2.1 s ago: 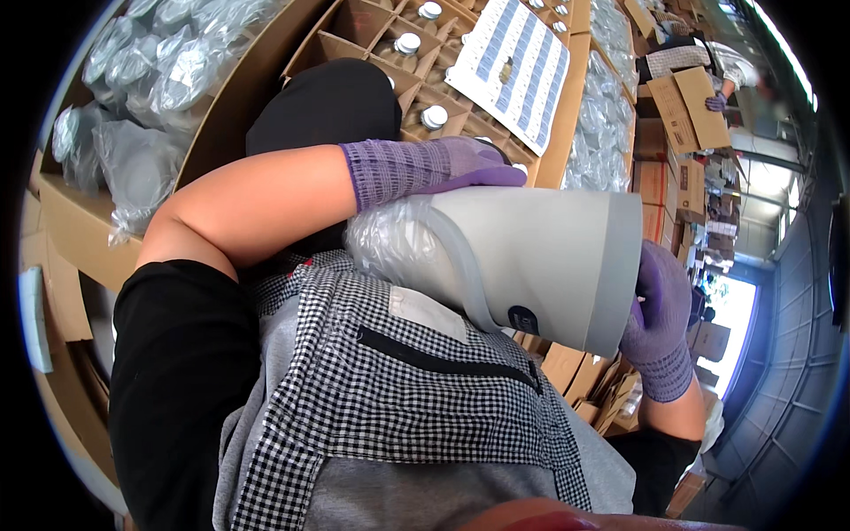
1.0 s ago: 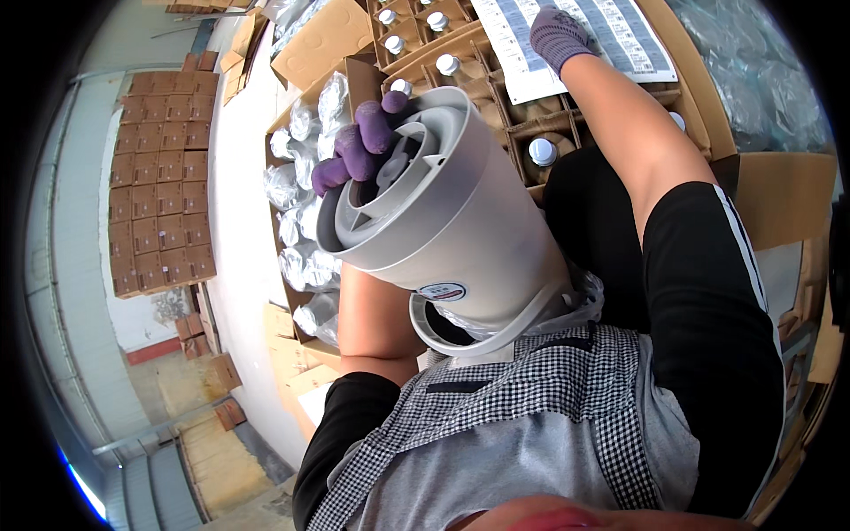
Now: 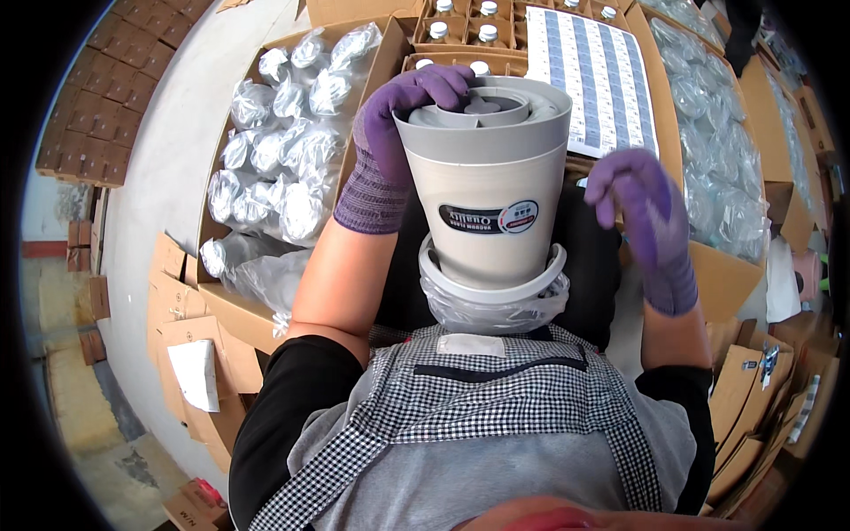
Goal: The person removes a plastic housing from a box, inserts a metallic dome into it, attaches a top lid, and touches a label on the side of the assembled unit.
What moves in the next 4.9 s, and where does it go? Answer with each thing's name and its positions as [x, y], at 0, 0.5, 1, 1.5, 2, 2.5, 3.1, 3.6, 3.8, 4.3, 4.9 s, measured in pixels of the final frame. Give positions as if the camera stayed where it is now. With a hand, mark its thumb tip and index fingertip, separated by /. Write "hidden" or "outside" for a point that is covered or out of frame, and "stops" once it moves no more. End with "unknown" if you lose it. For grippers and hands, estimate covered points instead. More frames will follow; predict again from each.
large grey thermos with handle and clear bag: [489, 206] [485, 215] [492, 210] [493, 207] [465, 205] [462, 201] [547, 290] [529, 290] [502, 272] [478, 277] [470, 277]
small scraper knife: hidden [555, 210] [568, 222] [580, 233] [606, 255] [617, 264] hidden hidden hidden [530, 237] [615, 196]
dark oval quality sticker: [487, 218] [489, 217] [483, 245] [488, 221] [654, 239] [613, 234] hidden hidden hidden hidden hidden
small blue barcode sticker: hidden hidden hidden hidden hidden hidden hidden [477, 212] [505, 212] [515, 220] [511, 215]
left hand: [385, 82]/[447, 109] [380, 84]/[446, 103] [397, 87]/[452, 110] [400, 85]/[453, 108] [365, 85]/[425, 103] [377, 84]/[432, 102] [516, 121]/[529, 116] [537, 216]/[544, 143] [539, 168]/[494, 125] [564, 140]/[511, 151] [539, 144]/[499, 149]
right hand: [614, 169]/[595, 157] [549, 235]/[552, 225] [518, 299]/[550, 285] [546, 275]/[574, 219] [661, 245]/[662, 243] [608, 247]/[614, 249] [618, 241]/[666, 145] [593, 113]/[572, 75] [628, 188]/[619, 174] [523, 271]/[525, 244] [539, 223]/[562, 197]

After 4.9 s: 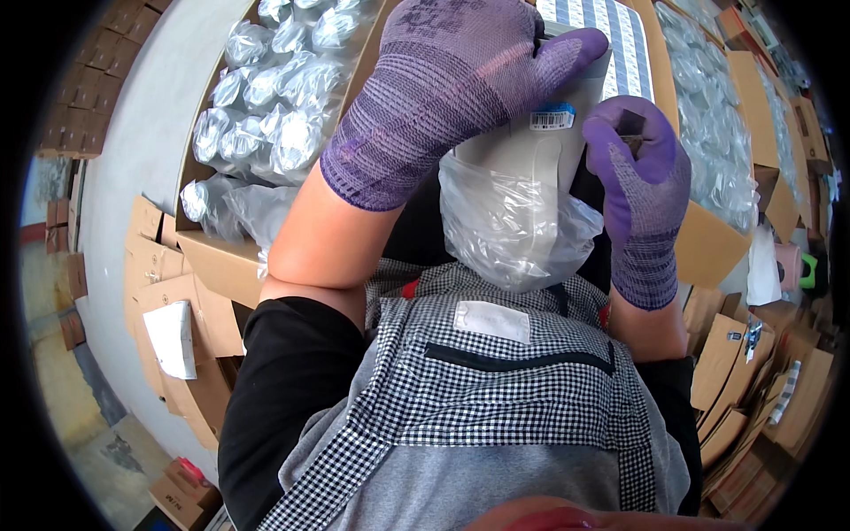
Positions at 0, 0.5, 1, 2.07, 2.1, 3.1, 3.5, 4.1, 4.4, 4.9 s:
large grey thermos with handle and clear bag: [525, 159] [519, 164] [526, 159] [500, 127] stops
small scraper knife: [631, 130] [600, 128] [687, 162] hidden hidden hidden hidden hidden hidden [697, 106]
blue and white product label: hidden hidden hidden hidden hidden [557, 65] hidden hidden hidden [657, 67]
left hand: [585, 52]/[540, 59] [606, 54]/[538, 67] [588, 39]/[519, 58] [544, 62]/[515, 58] [544, 75]/[518, 66] [544, 74]/[545, 72] [545, 71]/[544, 68] [545, 63]/[543, 64] [545, 56]/[542, 61] outside
right hand: [577, 129]/[595, 111] [553, 131]/[569, 117] [682, 149]/[677, 144] [603, 90]/[598, 80] [596, 84]/[590, 74] [553, 77]/[555, 62] [553, 66]/[560, 61] [557, 58]/[561, 57] [565, 60]/[565, 61] [676, 85]/[664, 64]

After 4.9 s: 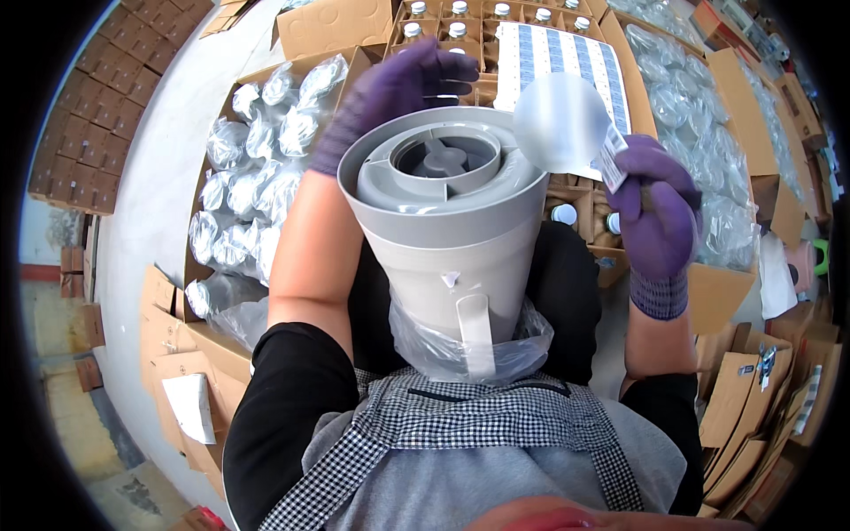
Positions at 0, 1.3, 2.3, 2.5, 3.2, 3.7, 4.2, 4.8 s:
large grey thermos with handle and clear bag: [454, 250] [475, 273] [467, 257] [469, 260] [462, 244] [440, 276] [483, 310] [543, 327]
small scraper knife: [664, 199] [599, 216] [591, 193] [637, 237] hidden hidden hidden hidden
blue and white product label: [612, 157] [488, 297] [480, 258] [486, 293] [482, 239] [432, 396] [461, 487] hidden
left hand: [428, 46]/[472, 72] [453, 301]/[434, 292] [431, 276]/[407, 255] [403, 299]/[382, 246] [297, 246]/[304, 155] [138, 359]/[236, 154] [220, 377]/[142, 299] [439, 522]/[455, 512]
right hand: [637, 177]/[622, 149] [527, 273]/[558, 181] [556, 231]/[588, 152] [660, 271]/[612, 198] [602, 165]/[530, 138] [536, 402]/[531, 287] [578, 487]/[587, 472] outside

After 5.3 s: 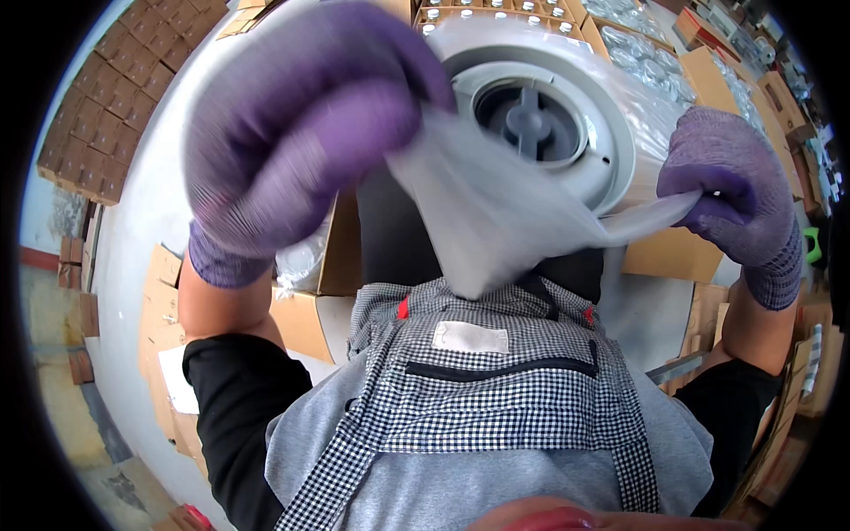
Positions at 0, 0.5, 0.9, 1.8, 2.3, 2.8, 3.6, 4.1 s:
large grey thermos with handle and clear bag: [525, 166] [639, 210] [618, 256] [596, 246] [526, 201] [209, 262] [272, 247] [264, 246]
left hand: [389, 138]/[396, 117] [487, 62]/[484, 63] [450, 190]/[482, 194] [396, 224]/[397, 209] [423, 233]/[425, 211] [187, 248]/[190, 226] [264, 288]/[265, 283] [244, 231]/[245, 230]
right hand: [651, 222]/[647, 167] [812, 183]/[805, 143] [769, 245]/[775, 220] [734, 277]/[709, 248] [684, 234]/[675, 219] [287, 114]/[287, 129] [438, 146]/[430, 129] [504, 172]/[499, 162]

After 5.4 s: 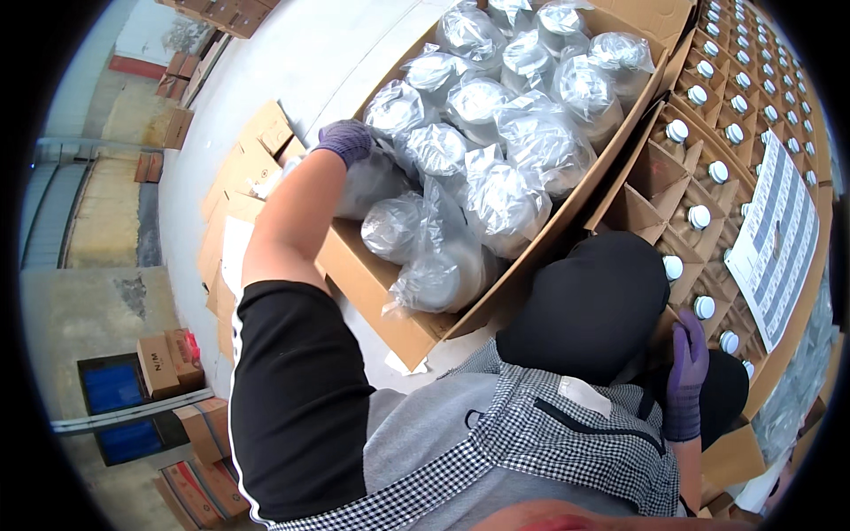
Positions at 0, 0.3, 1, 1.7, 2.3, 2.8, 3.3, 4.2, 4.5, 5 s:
cream thermos housing in clear bag: [365, 179] [285, 159] outside [699, 402] [746, 483] outside [712, 426] [742, 429] [704, 490] [703, 369]
round grey screw-on lid: hidden [144, 170] [770, 479] [742, 327] [783, 438] [714, 520] [763, 363] [791, 376] [761, 463] [756, 310]
left hand: [360, 144]/[356, 141] [236, 133]/[248, 95] [752, 355]/[775, 303] [753, 272]/[741, 308] [731, 522]/[766, 434] [723, 523]/[791, 428] [765, 254]/[760, 301] [816, 369]/[800, 347] unknown

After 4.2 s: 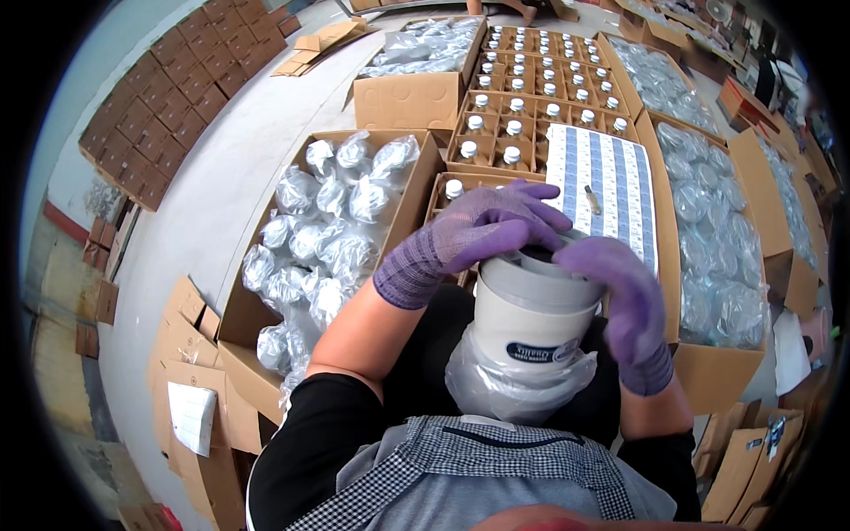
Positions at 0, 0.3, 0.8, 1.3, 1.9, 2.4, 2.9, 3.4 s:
cream thermos housing in clear bag: [529, 339] [512, 401] [532, 334] [536, 369] [551, 346] stops
round grey screw-on lid: [542, 265] [566, 344] [550, 260] [587, 274] [551, 168] [561, 162] [562, 161] [588, 230]
left hand: [525, 233]/[560, 242] [410, 349]/[576, 266] [507, 204]/[532, 238] [578, 342]/[602, 230] [559, 195]/[540, 162] [576, 203]/[556, 156] [572, 224]/[579, 172] [470, 190]/[461, 181]
right hand: [635, 299]/[583, 245] [684, 277]/[633, 216] [596, 236]/[569, 233] [586, 187]/[538, 199] [555, 162]/[540, 171] [562, 168]/[552, 152] [576, 158]/[567, 150] [589, 237]/[595, 217]

